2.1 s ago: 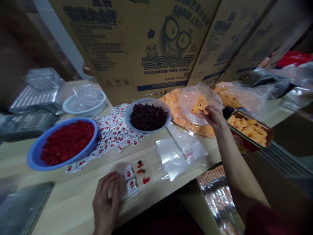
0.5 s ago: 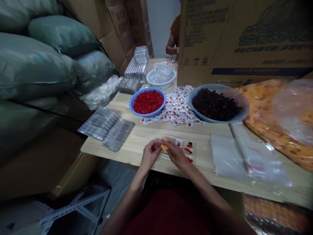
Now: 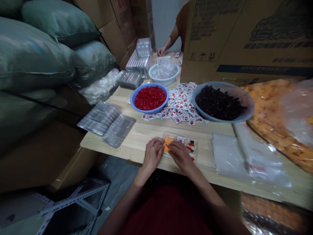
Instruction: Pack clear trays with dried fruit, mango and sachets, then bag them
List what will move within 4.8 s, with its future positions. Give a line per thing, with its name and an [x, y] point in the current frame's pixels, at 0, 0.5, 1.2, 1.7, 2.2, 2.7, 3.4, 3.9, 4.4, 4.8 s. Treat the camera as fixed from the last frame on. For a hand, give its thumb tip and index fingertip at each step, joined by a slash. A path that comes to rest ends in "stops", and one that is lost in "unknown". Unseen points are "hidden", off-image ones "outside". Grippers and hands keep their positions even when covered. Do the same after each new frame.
clear plastic compartment tray: [180, 147] [180, 147] [180, 147] [180, 147] [180, 147] [180, 147] [180, 147] [180, 152] [182, 157] [176, 149]
orange mango pieces: [168, 144] [168, 143] [167, 143] [167, 143] [167, 143] [167, 143] [167, 143] [169, 148] [170, 157] [165, 151]
clear plastic lid: [119, 131] [119, 131] [119, 131] [119, 131] [119, 129] [173, 151] [177, 144] [181, 153] [185, 157] [179, 149]
left hand: [164, 147]/[165, 144] [165, 147]/[169, 146] [134, 128]/[133, 125] unknown
right hand: [169, 151]/[165, 149] [172, 149]/[169, 150] [203, 149]/[196, 140] [185, 157]/[185, 142] [188, 158]/[189, 145] [190, 153]/[193, 141] [192, 146]/[194, 137] [197, 152]/[202, 141] [209, 156]/[208, 149] [219, 156]/[216, 159]

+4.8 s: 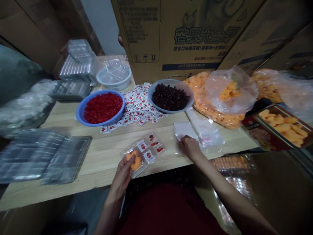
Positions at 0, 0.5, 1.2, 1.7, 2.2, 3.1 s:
clear plastic compartment tray: [145, 152] [156, 145] [171, 152] [173, 153] [183, 149] [197, 143]
orange mango pieces: [134, 160] [147, 153] [161, 159] [164, 157] [172, 154] [185, 146]
clear plastic lid: [145, 152] [156, 145] [171, 152] [173, 153] [183, 149] [198, 143]
clear plastic bag: [185, 135] [186, 138] [186, 137] [186, 138] [188, 138] [198, 142]
left hand: [137, 156]/[136, 153] [149, 148]/[148, 145] [165, 155]/[162, 150] [167, 154]/[164, 149] [174, 148]/[172, 146] [183, 151]/[179, 151]
right hand: [182, 142]/[181, 146] [182, 142]/[185, 145] [187, 144]/[186, 145] [183, 144]/[182, 144] [196, 150]/[194, 151] [184, 162]/[182, 161]

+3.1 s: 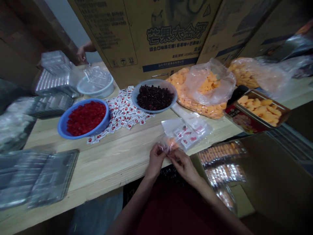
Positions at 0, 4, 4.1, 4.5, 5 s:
clear plastic compartment tray: hidden outside [72, 139] [140, 159] [139, 149]
left hand: [169, 149]/[167, 149] outside [36, 169]/[46, 170] [113, 161]/[113, 161] [93, 123]/[91, 123]
right hand: [170, 159]/[168, 158] [144, 156]/[142, 153] [139, 154]/[138, 148] [145, 152]/[145, 144] [141, 140]/[138, 137]

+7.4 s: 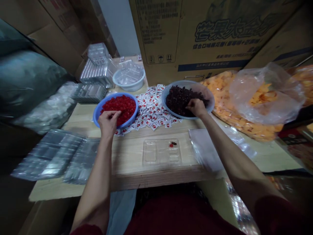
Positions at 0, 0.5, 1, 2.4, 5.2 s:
red dried fruit piece: [120, 113] [144, 130] [171, 150] stops
dark dried fruit piece: [187, 108] [182, 126] [175, 150] stops
red dried fruit pieces: hidden hidden [125, 116] [174, 157] [174, 157]
left hand: [121, 112]/[120, 113] [175, 155]/[177, 155] [128, 118]/[126, 116] [163, 139]/[165, 138] [167, 151]/[167, 146]
right hand: [187, 108]/[188, 107] [175, 152]/[173, 153] [183, 151]/[179, 149] [186, 149]/[181, 147] [278, 106]/[277, 105]

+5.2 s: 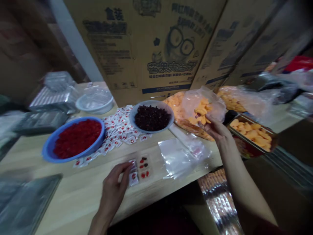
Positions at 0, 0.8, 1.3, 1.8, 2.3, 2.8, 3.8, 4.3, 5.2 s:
orange mango pieces: [202, 117] [206, 107] [134, 180] [132, 176] [120, 178] [113, 172] [96, 193] stops
left hand: [131, 170]/[133, 165] [139, 155]/[141, 153] [135, 174]/[137, 173] [112, 177]/[108, 177] [121, 176]/[122, 170] [115, 173]/[114, 173] [143, 180]/[142, 162] [41, 205]/[39, 209] [44, 206]/[47, 207]
right hand: [204, 115]/[204, 114] [210, 99]/[209, 100] [138, 172]/[136, 170] [135, 170]/[131, 166] [125, 179]/[125, 170] [122, 168]/[116, 169] [140, 158]/[130, 162] [137, 165]/[134, 160] [136, 174]/[133, 169]

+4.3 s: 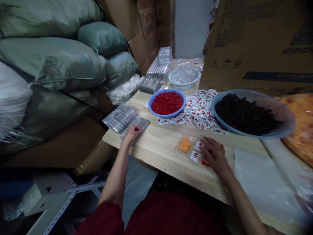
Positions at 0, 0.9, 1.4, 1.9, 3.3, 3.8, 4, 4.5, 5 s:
clear plastic compartment tray: [196, 151] [196, 151] [196, 151] [196, 151] [195, 155] [204, 174] [203, 169] [189, 154] [207, 158]
red dried fruit pieces: [206, 164] [206, 164] [206, 164] [206, 164] [207, 165] [220, 189] [219, 179] [205, 159] [225, 166]
orange mango pieces: [185, 145] [185, 145] [185, 145] [185, 145] [186, 152] [201, 171] [201, 170] [187, 159] [208, 163]
clear plastic lid: [136, 130] [136, 130] [163, 137] [196, 157] [196, 155] [207, 174] [206, 170] [192, 154] [211, 158]
left hand: [142, 130]/[141, 131] [142, 132]/[143, 133] [151, 136]/[153, 137] [179, 145]/[177, 139] [181, 149]/[180, 145] [193, 168]/[194, 163] [192, 164]/[192, 159] [182, 153]/[181, 147] [198, 155]/[196, 150]
right hand: [204, 150]/[201, 142] [203, 156]/[200, 150] [194, 157]/[192, 148] [212, 164]/[220, 155] [212, 153]/[215, 147] [227, 171]/[226, 170] [237, 174]/[239, 167] [248, 178]/[249, 182] [253, 179]/[255, 184]

